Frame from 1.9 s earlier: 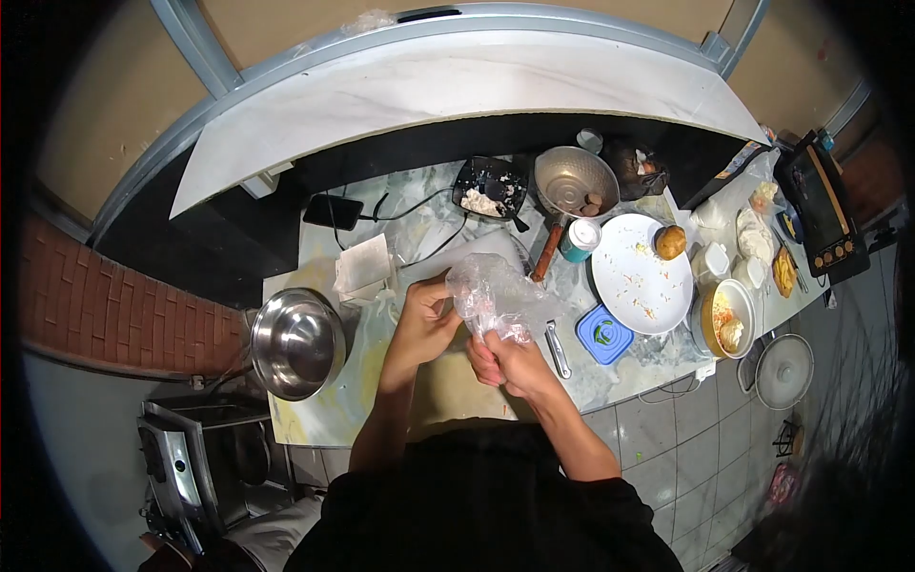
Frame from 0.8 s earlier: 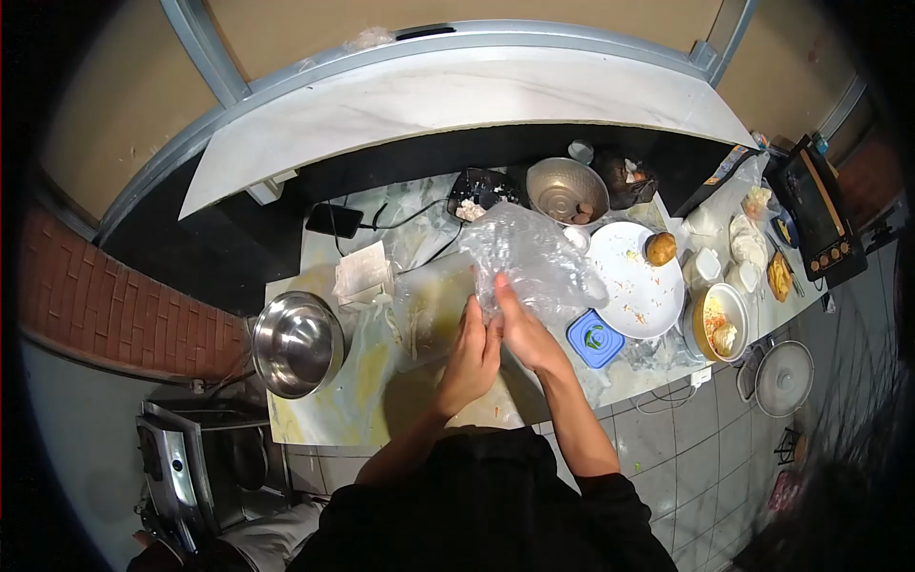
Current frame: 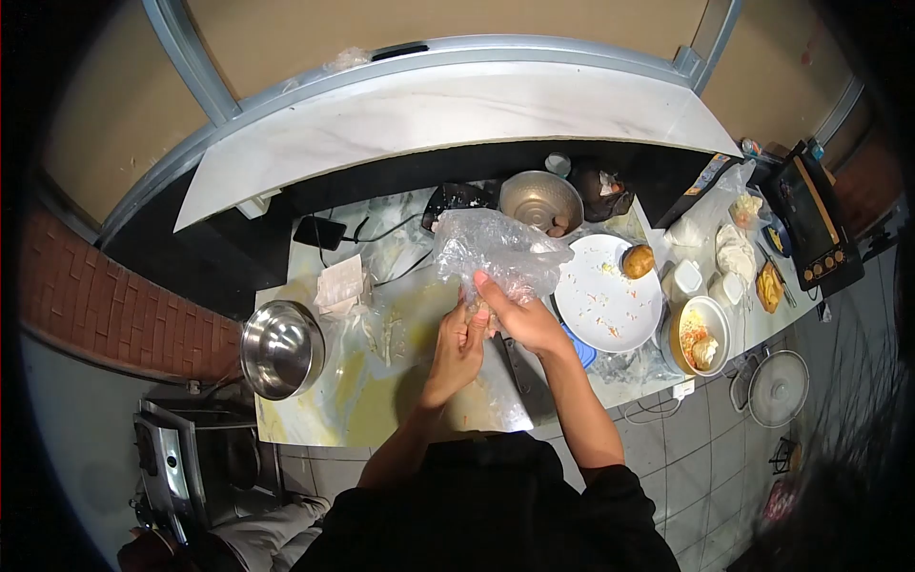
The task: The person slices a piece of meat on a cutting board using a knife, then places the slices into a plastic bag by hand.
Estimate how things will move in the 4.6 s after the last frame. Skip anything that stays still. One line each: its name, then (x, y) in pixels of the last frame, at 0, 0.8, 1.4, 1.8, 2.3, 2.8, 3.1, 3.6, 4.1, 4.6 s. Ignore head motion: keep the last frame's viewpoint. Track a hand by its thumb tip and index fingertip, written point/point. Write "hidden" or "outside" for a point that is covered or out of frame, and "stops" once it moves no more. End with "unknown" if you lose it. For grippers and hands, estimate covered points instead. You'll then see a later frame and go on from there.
clear plastic bag with meat: (495, 260) (525, 241) (523, 236) (527, 237) (527, 242) (529, 246) (527, 243) stops
left hand: (482, 306)/(492, 317) (505, 291)/(515, 282) (500, 287)/(509, 284) (500, 293)/(506, 297) (491, 298)/(496, 298) (497, 287)/(503, 282) (500, 291)/(499, 288) (494, 291)/(496, 294) (494, 292)/(496, 288) (488, 285)/(499, 278)
right hand: (479, 270)/(474, 307) (513, 251)/(504, 268) (512, 240)/(508, 263) (516, 245)/(511, 267) (516, 248)/(510, 265) (507, 264)/(512, 270) (503, 266)/(512, 260) stops

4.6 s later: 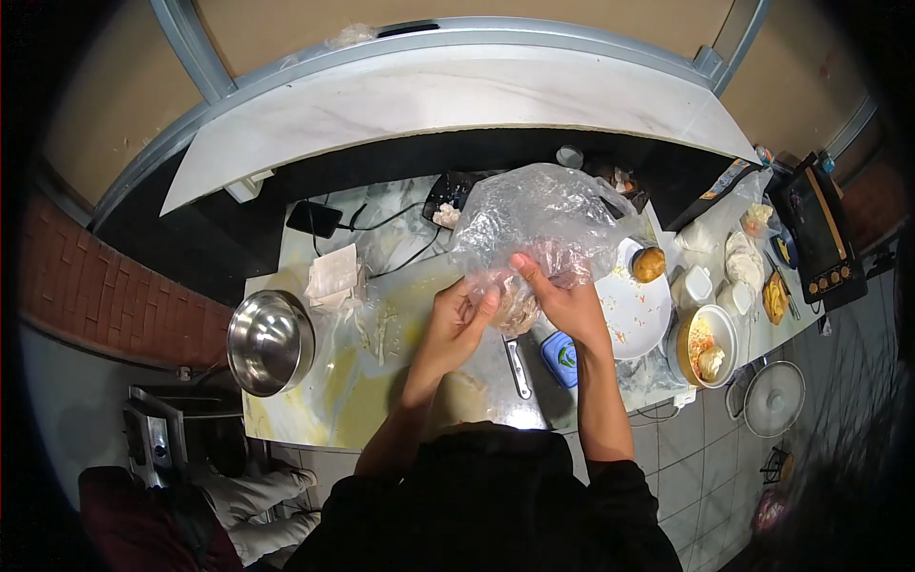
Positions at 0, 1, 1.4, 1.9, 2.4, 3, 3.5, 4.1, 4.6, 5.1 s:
clear plastic bag with meat: (538, 239) (522, 238) (515, 232) (503, 244) (512, 230) (511, 238) (469, 243) (454, 257) stops
left hand: (497, 287)/(508, 279) (490, 290)/(494, 266) (499, 295)/(507, 280) (506, 300)/(523, 296) (496, 301)/(509, 319) (499, 310)/(519, 320) (440, 261)/(462, 297) (471, 282)/(479, 267) (491, 291)/(489, 270) (485, 278)/(487, 270)
right hand: (514, 260)/(519, 252) (499, 249)/(501, 249) (495, 244)/(500, 251) (501, 252)/(497, 280) (502, 247)/(495, 264) (511, 239)/(501, 249) (492, 304)/(485, 306) (474, 329)/(487, 318) (485, 306)/(499, 293) (502, 303)/(496, 305)

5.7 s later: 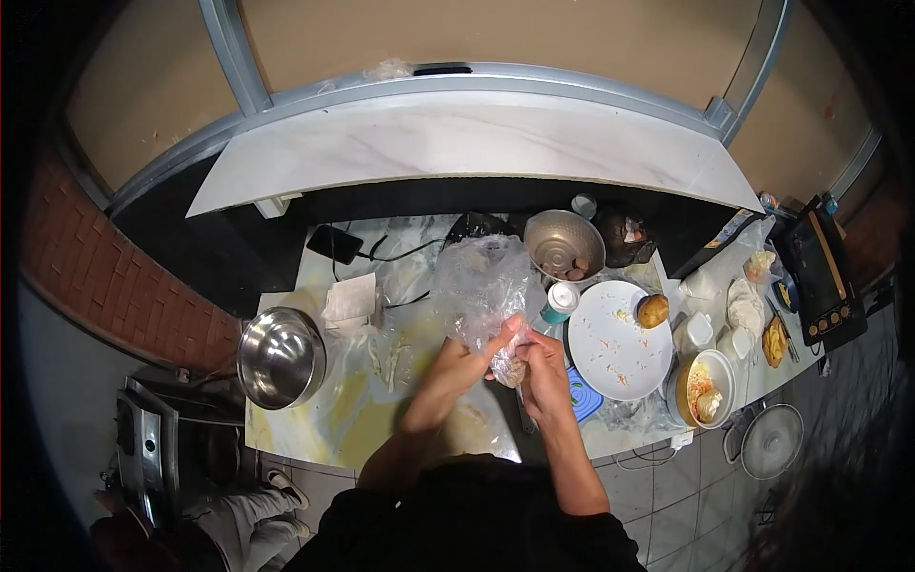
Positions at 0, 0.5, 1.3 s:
left hand: (513, 319)/(513, 322) (496, 309)/(509, 313) (492, 310)/(498, 317)
right hand: (520, 342)/(507, 328) (495, 351)/(485, 337) (492, 356)/(483, 372)

